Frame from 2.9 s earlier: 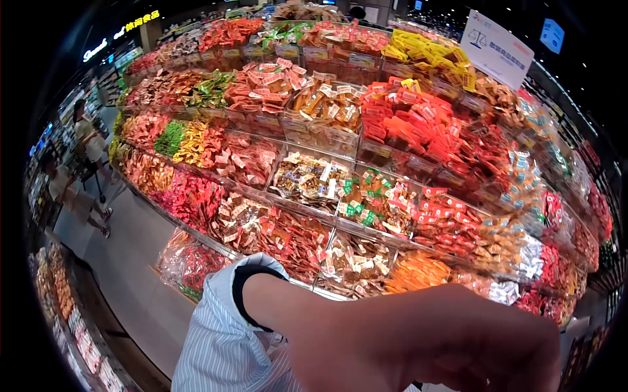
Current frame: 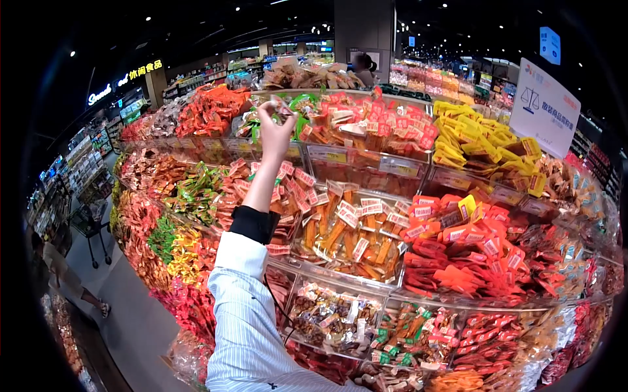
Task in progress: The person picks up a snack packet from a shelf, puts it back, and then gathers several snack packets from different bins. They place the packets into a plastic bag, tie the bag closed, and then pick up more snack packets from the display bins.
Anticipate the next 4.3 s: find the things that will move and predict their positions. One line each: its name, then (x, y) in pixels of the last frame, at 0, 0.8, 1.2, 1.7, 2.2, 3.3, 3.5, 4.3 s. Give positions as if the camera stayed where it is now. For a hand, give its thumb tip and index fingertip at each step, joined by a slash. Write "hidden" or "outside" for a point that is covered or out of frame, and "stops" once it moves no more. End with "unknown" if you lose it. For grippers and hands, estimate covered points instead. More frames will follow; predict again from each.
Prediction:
green and white snack packet: (279, 108) (423, 370) (433, 386) (422, 383) (373, 344) hidden hidden hidden
left hand: (296, 111)/(274, 102) (410, 379)/(414, 366) (422, 388)/(418, 389) (410, 386)/(408, 380) (359, 351)/(361, 353) (252, 375)/(254, 367) outside unknown
right hand: outside/(477, 391) (438, 367)/(434, 370) (454, 377)/(448, 379) (424, 385)/(429, 376) (419, 365)/(418, 349) (457, 374)/(452, 370) (450, 386)/(443, 383) outside

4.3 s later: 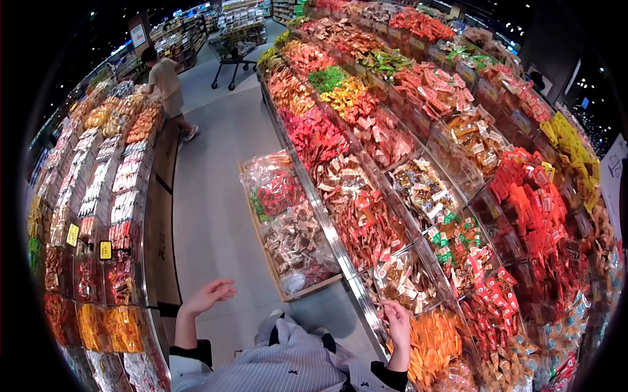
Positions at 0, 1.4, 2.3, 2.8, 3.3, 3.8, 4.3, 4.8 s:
left hand: (225, 286)/(232, 281) (154, 198)/(160, 199) (248, 100)/(252, 102) (324, 90)/(329, 84) (343, 87)/(347, 80) stops
right hand: (387, 306)/(382, 301) (261, 207)/(262, 207) (267, 161)/(269, 162) (231, 157)/(232, 162) (265, 146)/(266, 152) (371, 68)/(376, 64) (386, 71)/(391, 70) (404, 50)/(408, 57)

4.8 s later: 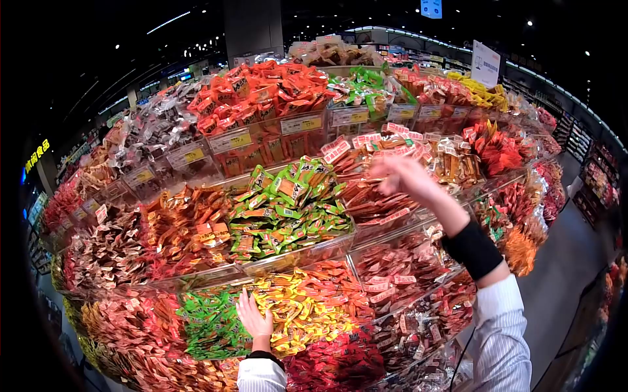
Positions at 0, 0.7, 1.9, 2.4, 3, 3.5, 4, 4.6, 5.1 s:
left hand: (269, 307)/(252, 293) (263, 299)/(243, 286) outside outside outside outside outside outside/(392, 391) outside/(397, 387)
right hand: (386, 157)/(375, 162) outside outside outside outside outside (439, 386)/(439, 385) (433, 388)/(432, 390) (431, 387)/(430, 389)

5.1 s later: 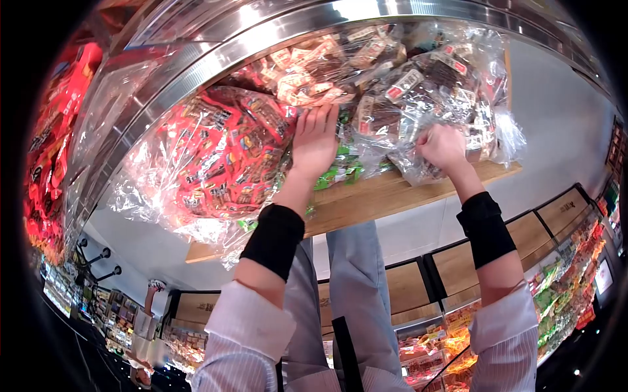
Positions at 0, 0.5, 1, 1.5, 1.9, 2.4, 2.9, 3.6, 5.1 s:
clear bag of brown snack packets: (424, 110) (419, 108) (444, 117) (484, 142) (490, 145) (495, 143) (492, 134) (447, 105) (447, 105)
clear bag of green snack packets: (343, 159) (343, 159) (343, 159) (343, 159) (401, 130) (394, 131) (391, 153) (295, 244) (313, 176)
left hand: (333, 136)/(336, 104) (334, 124)/(334, 109) (335, 116)/(335, 108) (377, 125)/(376, 97) (357, 123)/(359, 105) (353, 114)/(348, 118) (396, 193)/(378, 198) (337, 314)/(307, 325) (264, 236)/(247, 212)
right hand: (426, 143)/(421, 146) (330, 140)/(328, 119) (426, 130)/(423, 130) (521, 144)/(523, 147) (527, 146)/(529, 149) (530, 148)/(533, 150) (526, 143)/(528, 149) (404, 154)/(403, 139) (307, 256)/(314, 251)

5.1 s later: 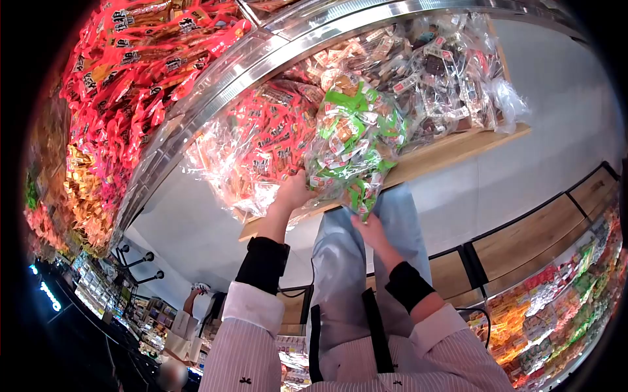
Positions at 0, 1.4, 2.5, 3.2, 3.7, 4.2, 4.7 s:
clear bag of green snack packets: (355, 142) (357, 174) (346, 177) (356, 168) (355, 165) stops
left hand: (318, 193)/(303, 176) (331, 244)/(341, 237) (332, 240)/(320, 237) (342, 240)/(334, 233) (343, 237)/(339, 239) (343, 237)/(342, 239) (345, 241)/(337, 248)
right hand: (354, 215)/(360, 213) (395, 271)/(405, 285) (361, 242)/(360, 236) (349, 231)/(344, 227) (354, 234)/(351, 231) (365, 233)/(360, 231) (347, 238)/(341, 242)

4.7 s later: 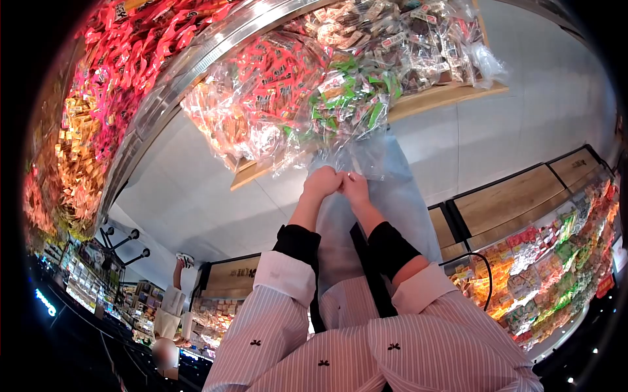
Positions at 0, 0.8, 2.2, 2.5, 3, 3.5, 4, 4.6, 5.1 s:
clear bag of green snack packets: (350, 101) (350, 102) (352, 103) (352, 103) (352, 102) (355, 103) (363, 100) (371, 96) (376, 97)
left hand: (340, 172)/(332, 180) (337, 169)/(327, 180) (321, 163)/(315, 168) (324, 165)/(320, 173) (336, 174)/(326, 178) (331, 175)/(319, 180) (334, 174)/(325, 182) (345, 169)/(332, 177) (350, 170)/(345, 176)
right hand: (341, 169)/(336, 174) (340, 171)/(337, 173) (321, 161)/(325, 162) (326, 163)/(329, 165) (336, 172)/(346, 173) (330, 169)/(332, 166) (333, 164)/(331, 164) (352, 164)/(351, 165) (347, 167)/(346, 166)

